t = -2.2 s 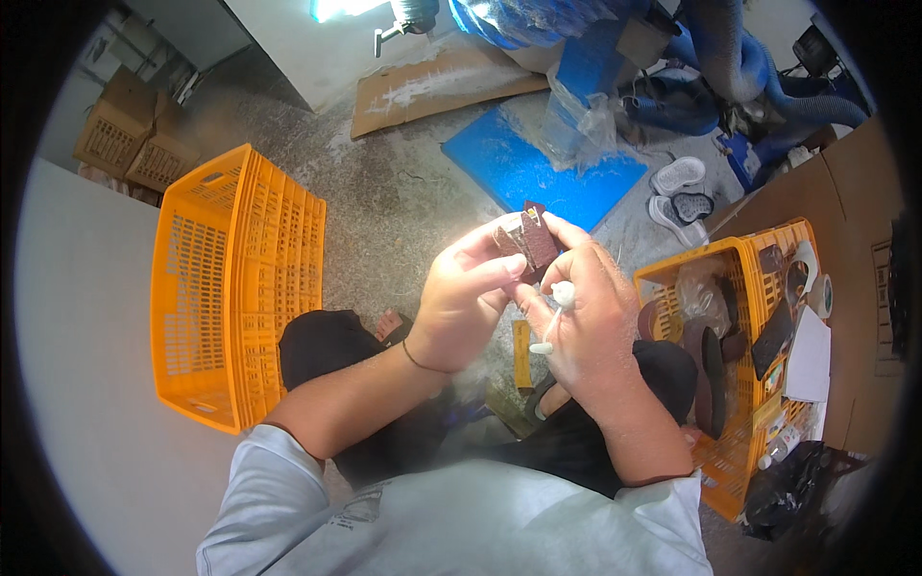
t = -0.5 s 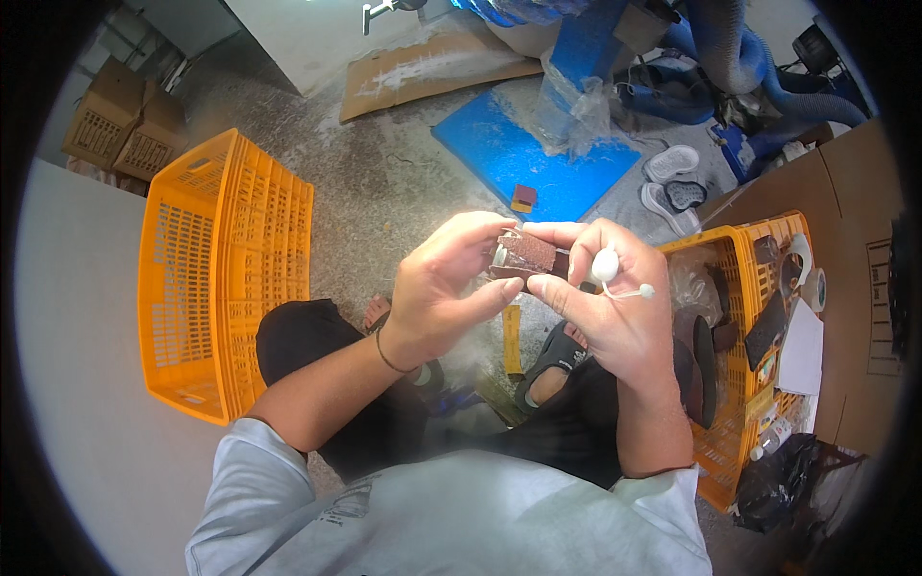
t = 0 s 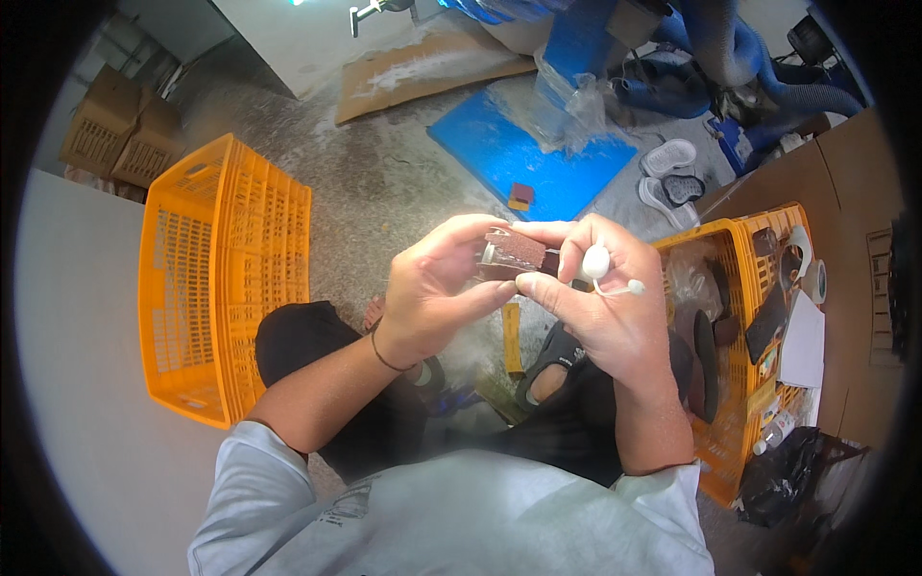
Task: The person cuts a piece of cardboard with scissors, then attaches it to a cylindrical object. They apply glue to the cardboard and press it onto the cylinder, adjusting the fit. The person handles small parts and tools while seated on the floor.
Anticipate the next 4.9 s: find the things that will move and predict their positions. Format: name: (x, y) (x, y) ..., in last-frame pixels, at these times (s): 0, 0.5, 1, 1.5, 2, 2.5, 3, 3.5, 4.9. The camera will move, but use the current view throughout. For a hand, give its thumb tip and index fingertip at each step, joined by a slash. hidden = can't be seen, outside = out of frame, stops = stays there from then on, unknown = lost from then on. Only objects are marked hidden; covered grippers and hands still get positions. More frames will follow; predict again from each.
sandpaper-wrapped cylinder with metal shaft: (514, 253) (478, 258) (483, 251) (491, 260) (484, 260) (480, 260) (481, 259) (481, 260) (478, 250)
small white glue bottle with tethered cap: (595, 262) (644, 261) (594, 280) (551, 284) (528, 276) (526, 277) (524, 278) (524, 280) (592, 261)
left hand: (513, 290)/(507, 214) (453, 277)/(480, 217) (479, 283)/(476, 208) (477, 295)/(475, 225) (490, 300)/(480, 228) (491, 293)/(479, 231) (488, 295)/(479, 230) (490, 294)/(479, 230) (478, 284)/(467, 219)
right hand: (532, 281)/(569, 278) (579, 256)/(614, 250) (554, 290)/(558, 244) (542, 299)/(539, 246) (534, 293)/(531, 259) (531, 293)/(523, 263) (531, 294)/(523, 265) (533, 300)/(524, 269) (560, 288)/(579, 258)

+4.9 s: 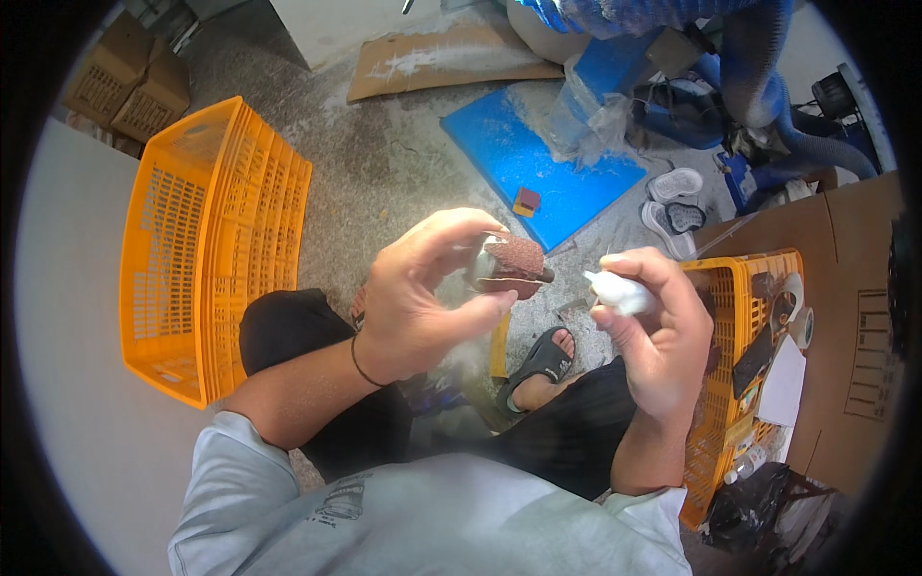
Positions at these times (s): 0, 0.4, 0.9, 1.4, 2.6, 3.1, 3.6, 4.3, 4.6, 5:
sandpaper-wrapped cylinder with metal shaft: (510, 265) (530, 276) (534, 280) (536, 282) (531, 299) (518, 288) (516, 286) (530, 292) (538, 303) (542, 311)
small white glue bottle with tethered cap: (621, 292) (619, 307) (620, 299) (614, 314) (618, 338) (604, 300) (601, 291) (619, 319) (630, 342) (629, 356)
left hand: (504, 300)/(503, 231) (524, 316)/(525, 242) (524, 318)/(524, 246) (520, 320)/(530, 249) (510, 330)/(534, 275) (511, 310)/(521, 269) (516, 309)/(519, 233) (516, 327)/(529, 237) (518, 338)/(534, 257) (517, 346)/(537, 270)
right hand: (584, 314)/(610, 288) (544, 310)/(592, 316) (547, 307)/(591, 307) (546, 317)/(597, 324) (537, 330)/(590, 329) (534, 312)/(580, 316) (535, 305)/(582, 313) (543, 323)/(592, 324) (545, 342)/(601, 336) (543, 354)/(605, 345)

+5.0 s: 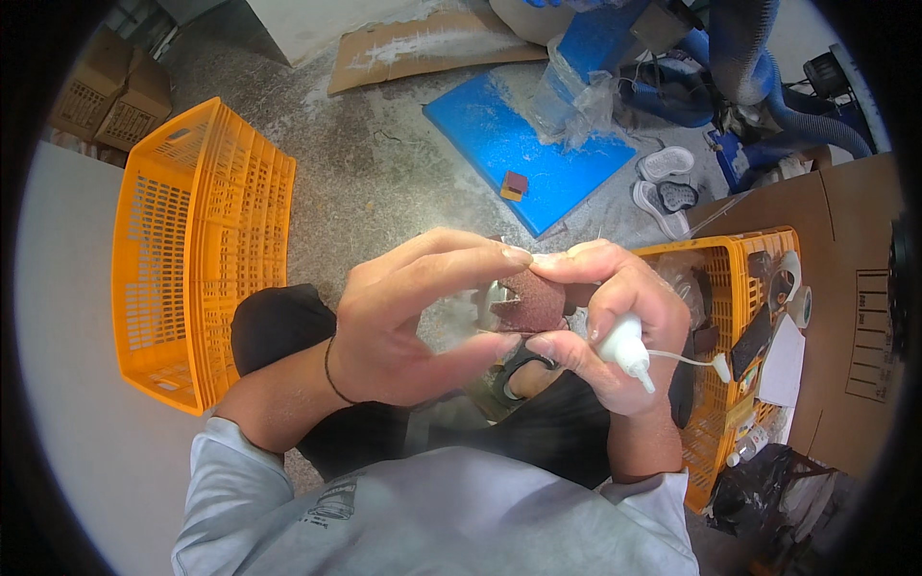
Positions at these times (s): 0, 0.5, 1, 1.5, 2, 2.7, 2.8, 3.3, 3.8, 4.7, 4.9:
sandpaper-wrapped cylinder with metal shaft: (527, 301) (523, 296) (523, 294) (524, 291) (515, 269) stops
small white glue bottle with tethered cap: (622, 346) (625, 351) (627, 340) (624, 337) (613, 297) (608, 291) (609, 291) (617, 307) (612, 326) (600, 327) (603, 331)
left hand: (503, 339)/(519, 258) (491, 336)/(510, 252) (497, 331)/(521, 256) (500, 322)/(522, 253) (500, 303)/(510, 219) (501, 306)/(510, 209) (501, 306)/(509, 207) (502, 314)/(522, 214) (506, 304)/(526, 237) (493, 307)/(520, 236) (494, 311)/(521, 237)
right hand: (531, 347)/(596, 334) (532, 342)/(598, 335) (540, 329)/(593, 335) (541, 327)/(591, 333) (532, 307)/(590, 309) (532, 301)/(584, 302) (532, 300)/(585, 302) (539, 302)/(590, 305) (537, 306)/(588, 315) stops

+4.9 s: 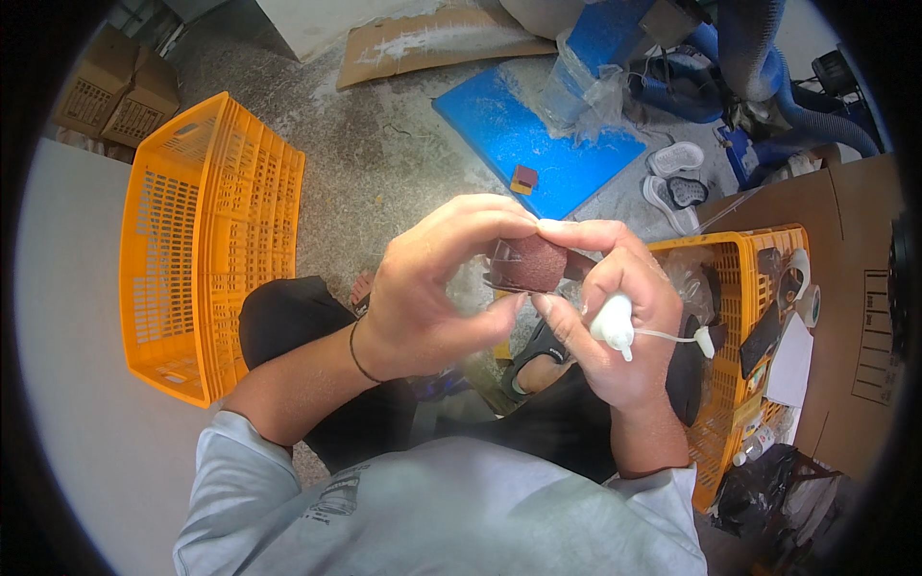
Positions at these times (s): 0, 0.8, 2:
small white glue bottle with tethered cap: (612, 323) (613, 331) (618, 303)

